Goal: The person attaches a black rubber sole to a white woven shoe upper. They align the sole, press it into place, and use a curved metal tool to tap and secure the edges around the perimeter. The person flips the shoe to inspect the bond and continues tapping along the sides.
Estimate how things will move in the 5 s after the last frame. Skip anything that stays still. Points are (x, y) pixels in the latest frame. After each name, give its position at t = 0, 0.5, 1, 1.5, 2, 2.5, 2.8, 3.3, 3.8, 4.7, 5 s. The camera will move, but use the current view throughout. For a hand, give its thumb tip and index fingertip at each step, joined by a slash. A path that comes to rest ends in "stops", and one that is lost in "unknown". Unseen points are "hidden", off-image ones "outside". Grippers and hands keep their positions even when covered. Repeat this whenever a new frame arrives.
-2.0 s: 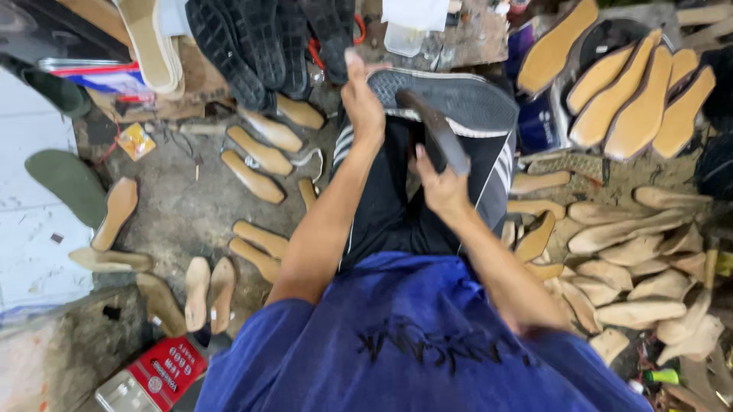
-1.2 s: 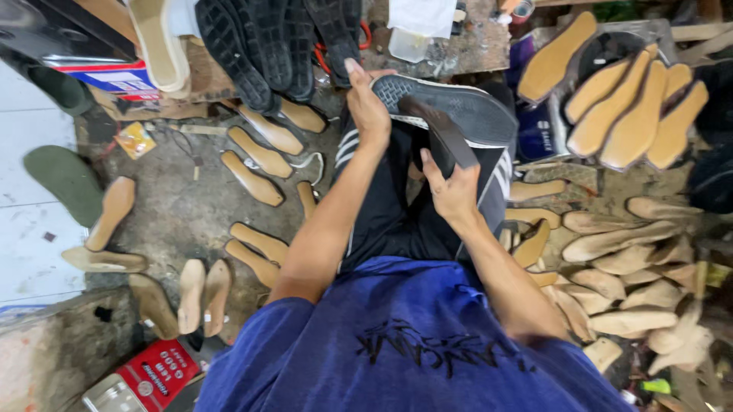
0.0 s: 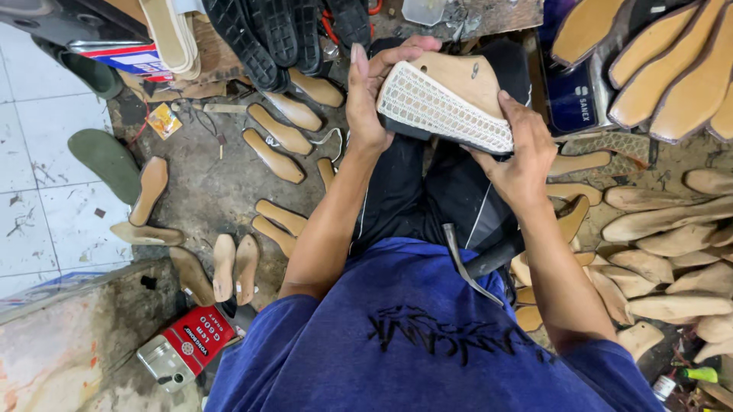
white woven shoe with black sole on wooden last: (444, 101) (472, 92) (446, 108) (490, 100) (487, 96) (490, 101) (492, 106) (459, 78) (468, 79) (462, 59) (461, 61)
curved metal hammer with black handle: (467, 268) (467, 268) (467, 268) (467, 268) (467, 268) (467, 268) (467, 268) (467, 268) (467, 268) (552, 127) (619, 169)
left hand: (353, 53)/(417, 58) (465, 162)/(450, 27) (439, 141)/(447, 66) (439, 128)/(413, 60) (374, 98)/(371, 66) (386, 98)/(378, 62) (399, 104)/(387, 63) (498, 112)/(406, 31) (493, 106)/(462, 1) (441, 92)/(491, 14) (441, 95)/(487, 15)
right hand: (463, 145)/(504, 92) (458, 154)/(495, 81) (428, 176)/(474, 83) (542, 101)/(542, 79) (599, 106)/(580, 73) (601, 114)/(575, 81) (602, 119)/(568, 84) (525, 134)/(498, 110) (517, 210)/(516, 193) (517, 158)/(526, 150) (524, 139)/(533, 137)

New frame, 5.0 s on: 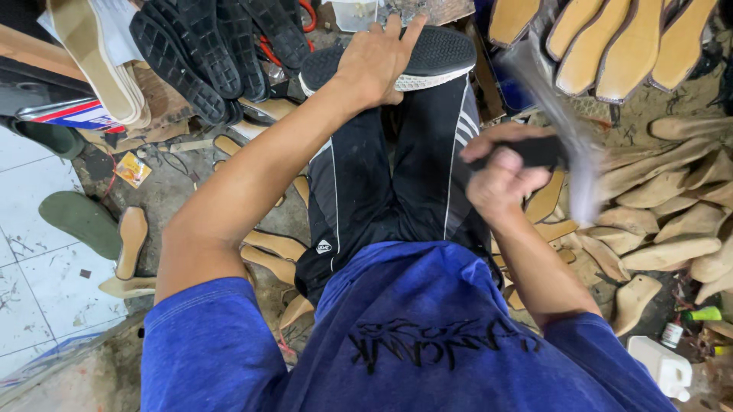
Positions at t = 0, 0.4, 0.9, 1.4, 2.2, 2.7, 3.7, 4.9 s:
white woven shoe with black sole on wooden last: (403, 62) (405, 58) (403, 55) (400, 58) (406, 74) (393, 82) (393, 84) (403, 87)
curved metal hammer with black handle: (559, 143) (531, 103) (514, 67) (571, 100) (540, 55) (487, 97) (447, 108) (376, 129)
left hand: (392, 97)/(417, 13) (391, 96)/(417, 12) (389, 97)/(415, 15) (388, 94)/(412, 12) (387, 105)/(418, 27) (382, 101)/(365, 48) (337, 85)/(327, 72) (301, 83)/(330, 75)
right hand: (470, 129)/(480, 125) (494, 117)/(493, 110) (489, 106)/(486, 109) (505, 97)/(496, 104) (518, 91)/(508, 114) (458, 120)/(464, 112) (430, 137)/(436, 139) (386, 156)/(391, 147)

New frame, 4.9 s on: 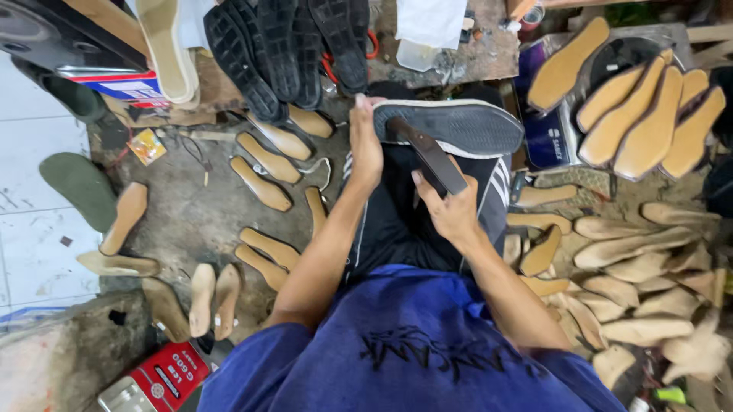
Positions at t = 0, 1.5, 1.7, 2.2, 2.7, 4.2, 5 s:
white woven shoe with black sole on wooden last: (447, 126) (449, 151) (450, 153) (490, 191) (459, 178) (478, 200) (469, 200)
curved metal hammer with black handle: (431, 158) (505, 285) stops
left hand: (355, 102)/(380, 101) (342, 115)/(397, 122) (346, 125)/(399, 129) (468, 176)/(469, 133) (434, 153)/(444, 112) (451, 142)/(460, 111) (442, 133)/(449, 107)
right hand: (423, 184)/(430, 177) (470, 205)/(521, 183) (465, 237)/(475, 208) (452, 257)/(525, 189) (442, 234)/(504, 165) (499, 256)/(441, 220) (489, 249)/(438, 218)

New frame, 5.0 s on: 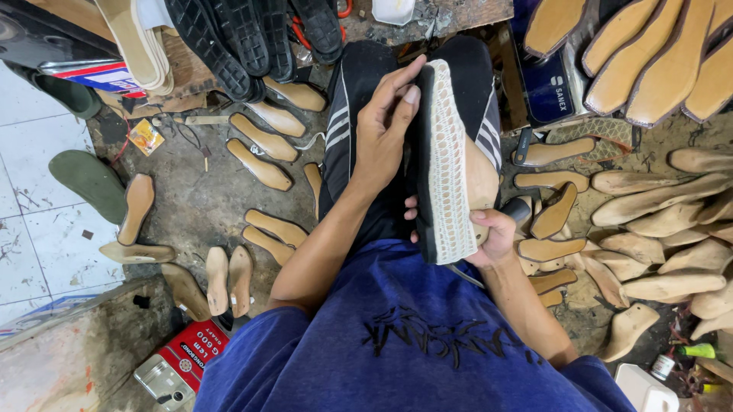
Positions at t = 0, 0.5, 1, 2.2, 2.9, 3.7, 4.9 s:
white woven shoe with black sole on wooden last: (451, 166) (424, 155) (456, 125) (401, 108) (466, 126) (463, 80) (434, 75)
curved metal hammer with black handle: (463, 274) (463, 274) (463, 274) (463, 274) (463, 274) (463, 274) (487, 115)
left hand: (415, 94)/(420, 63) (408, 97)/(420, 86) (431, 150)/(424, 78) (365, 153)/(358, 93) (468, 183)/(474, 93) (462, 121)/(459, 53) (361, 51)/(367, 56)
right hand: (476, 217)/(423, 187) (439, 220)/(458, 159) (446, 197)/(462, 141) (471, 205)/(617, 71) (466, 139)/(502, 89) (465, 132)/(494, 66) (474, 156)/(482, 142)

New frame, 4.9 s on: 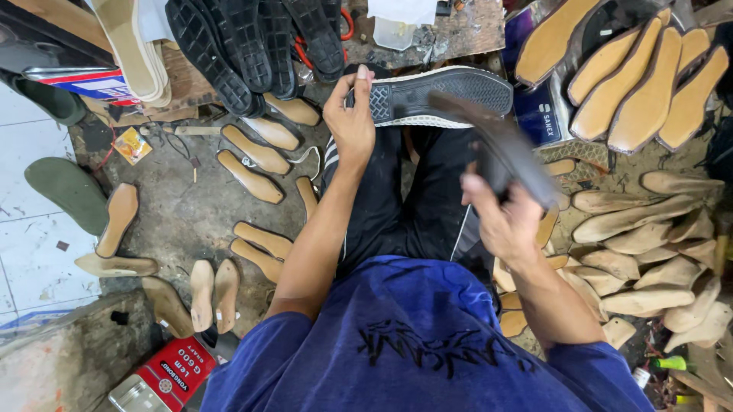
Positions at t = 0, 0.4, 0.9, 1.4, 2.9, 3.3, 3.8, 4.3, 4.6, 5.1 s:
curved metal hammer with black handle: (502, 147) (453, 126) (526, 167) (457, 143) (564, 159) (584, 186) (542, 143) (598, 188) (444, 137) (489, 192)
left hand: (363, 73)/(369, 78) (364, 70)/(370, 76) (363, 71)/(370, 78) (362, 70)/(369, 75) (358, 69)/(365, 79) (358, 67)/(365, 75) (360, 68)/(366, 76) (329, 75)/(369, 78) (324, 79)/(370, 77) (325, 83)/(370, 81)
right hand: (475, 179)/(481, 165) (441, 156)/(446, 145) (470, 168)/(473, 156) (445, 157)/(451, 149) (523, 160)/(513, 168) (524, 166)/(521, 164) (509, 167)/(501, 174) (521, 186)/(503, 173) (423, 156)/(427, 147) (432, 174)/(436, 158)

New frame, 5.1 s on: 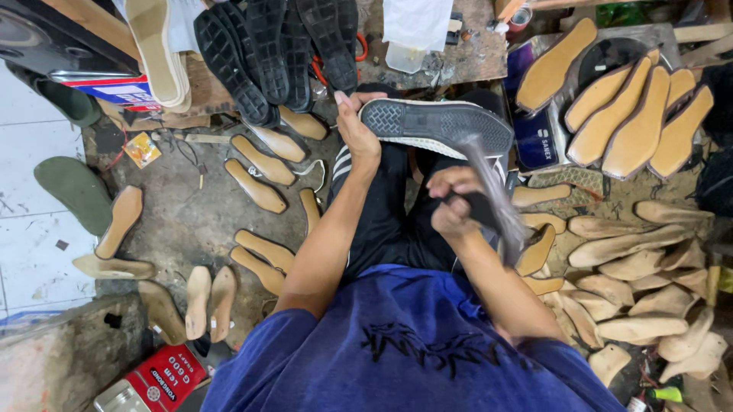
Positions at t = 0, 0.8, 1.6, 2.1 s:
white woven shoe with black sole on wooden last: (435, 126) (432, 129) (440, 146) (429, 134)
curved metal hammer with black handle: (493, 204) (576, 207) (462, 290) (462, 290)
left hand: (339, 98)/(381, 99) (336, 95)/(373, 97) (349, 103)/(403, 103) (455, 181)/(410, 64)
right hand: (438, 187)/(441, 173) (519, 191)/(510, 197) (484, 201)/(524, 166) (445, 185)/(481, 119)

